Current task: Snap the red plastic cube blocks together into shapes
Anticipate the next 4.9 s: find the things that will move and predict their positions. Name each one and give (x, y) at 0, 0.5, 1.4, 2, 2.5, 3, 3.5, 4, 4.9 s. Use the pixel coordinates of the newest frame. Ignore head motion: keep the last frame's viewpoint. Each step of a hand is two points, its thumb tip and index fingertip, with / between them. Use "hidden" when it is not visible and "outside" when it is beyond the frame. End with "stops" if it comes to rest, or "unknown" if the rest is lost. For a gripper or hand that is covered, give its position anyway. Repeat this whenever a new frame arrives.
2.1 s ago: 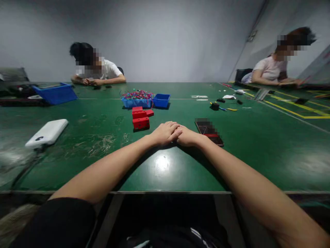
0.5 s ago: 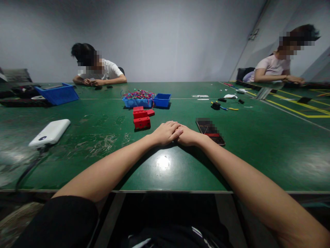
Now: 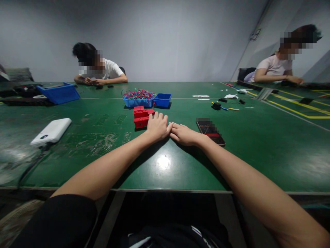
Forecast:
red plastic block piece: (145, 119) (146, 117) (173, 123) (176, 127) (176, 121) (173, 120) (176, 122) stops
left hand: (173, 123)/(166, 119) (164, 123)/(160, 121) (177, 123)/(171, 123) (179, 137)/(180, 130) (180, 132)/(180, 125) (181, 127)/(178, 127) (172, 122)/(171, 126) (171, 120)/(171, 124) (171, 119)/(171, 126)
right hand: (169, 135)/(165, 131) (168, 136)/(166, 126) (176, 128)/(178, 124) (180, 129)/(177, 124) (178, 117)/(177, 126) (174, 119)/(176, 124) stops

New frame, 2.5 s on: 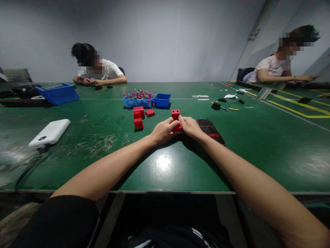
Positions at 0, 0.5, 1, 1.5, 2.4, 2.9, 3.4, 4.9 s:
left hand: (180, 132)/(180, 125) (181, 127)/(178, 127) (172, 122)/(171, 126) stops
right hand: (178, 117)/(177, 126) (174, 119)/(176, 124) (174, 118)/(176, 123) (171, 120)/(174, 124) stops

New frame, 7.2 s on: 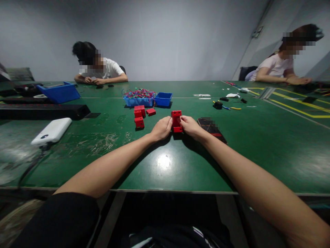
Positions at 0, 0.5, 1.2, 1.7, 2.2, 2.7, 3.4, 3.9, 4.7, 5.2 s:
red plastic block piece: (177, 122) (177, 117) (176, 117) (176, 117) (171, 120) (168, 120) (168, 123) (168, 123) (176, 118) (177, 118)
left hand: (172, 119)/(173, 125) (178, 119)/(177, 123) (179, 125)/(177, 120) (178, 121)/(174, 122) (163, 109)/(165, 116) (158, 107)/(164, 115) (157, 105)/(161, 114) (162, 106)/(162, 115) (169, 111)/(170, 119) (180, 125)/(174, 118)
right hand: (174, 119)/(176, 123) (176, 113)/(178, 118) (177, 117)/(177, 117) (175, 117)/(178, 113) (173, 121)/(175, 124) (172, 128)/(173, 123) (167, 135)/(175, 131) (167, 135)/(171, 129) (181, 123)/(177, 114) (183, 122)/(179, 111)

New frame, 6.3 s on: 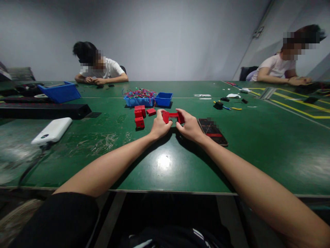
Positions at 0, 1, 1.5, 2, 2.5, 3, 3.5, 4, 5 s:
red plastic block piece: (173, 116) (175, 123) (177, 123) (177, 123) (175, 122) (175, 122) (175, 121) (175, 121) (178, 123)
left hand: (170, 122)/(166, 113) (177, 128)/(175, 116) (175, 128)/(178, 117) (180, 128)/(178, 113) (174, 127)/(167, 118) (173, 126)/(165, 121) (171, 126)/(166, 119) (172, 127)/(167, 119) (181, 128)/(179, 119)
right hand: (177, 123)/(175, 110) (178, 129)/(172, 122) (178, 127)/(175, 124) (180, 126)/(177, 122) (180, 126)/(180, 121) (180, 126)/(179, 118) (183, 125)/(181, 118) (183, 126)/(181, 119) (180, 127)/(177, 118)

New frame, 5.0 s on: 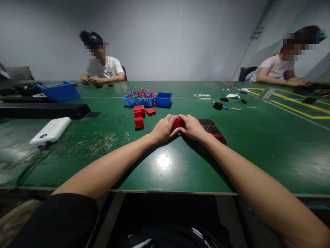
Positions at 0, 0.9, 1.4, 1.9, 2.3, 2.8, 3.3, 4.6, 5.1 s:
red plastic block piece: (177, 123) (174, 119) (178, 116) (174, 122) (176, 122) (177, 121) (173, 119) (176, 115) (182, 119)
left hand: (180, 128)/(179, 119) (170, 124)/(169, 120) (176, 128)/(175, 122) (172, 129)/(172, 119) (171, 129)/(175, 117) (170, 127)/(174, 116) (168, 125)/(171, 113) (169, 118)/(171, 107) (179, 122)/(185, 114)
right hand: (180, 127)/(177, 118) (175, 124)/(176, 114) (174, 124)/(176, 112) (173, 129)/(169, 116) (172, 129)/(171, 115) (171, 129)/(171, 113) (172, 126)/(173, 118) (176, 115)/(175, 121) (180, 113)/(180, 117)

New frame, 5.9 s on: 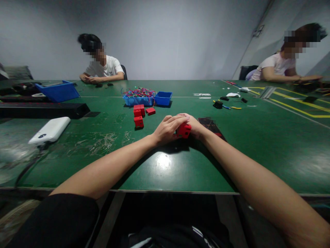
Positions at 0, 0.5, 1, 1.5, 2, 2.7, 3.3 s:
red plastic block piece: (183, 129) (181, 130) (180, 125) (178, 122) (179, 120) (177, 120) (175, 121)
left hand: (186, 135)/(188, 120) (187, 144)/(188, 122) (186, 140)/(181, 111) (184, 135)/(178, 116) (178, 120)/(177, 115) (174, 118)/(176, 116) (173, 117)/(174, 124)
right hand: (177, 123)/(177, 117) (175, 123)/(177, 117) (174, 122)/(178, 114) (176, 120)/(178, 112) (178, 121)/(175, 113) (176, 120)/(173, 118) (174, 117)/(175, 124)

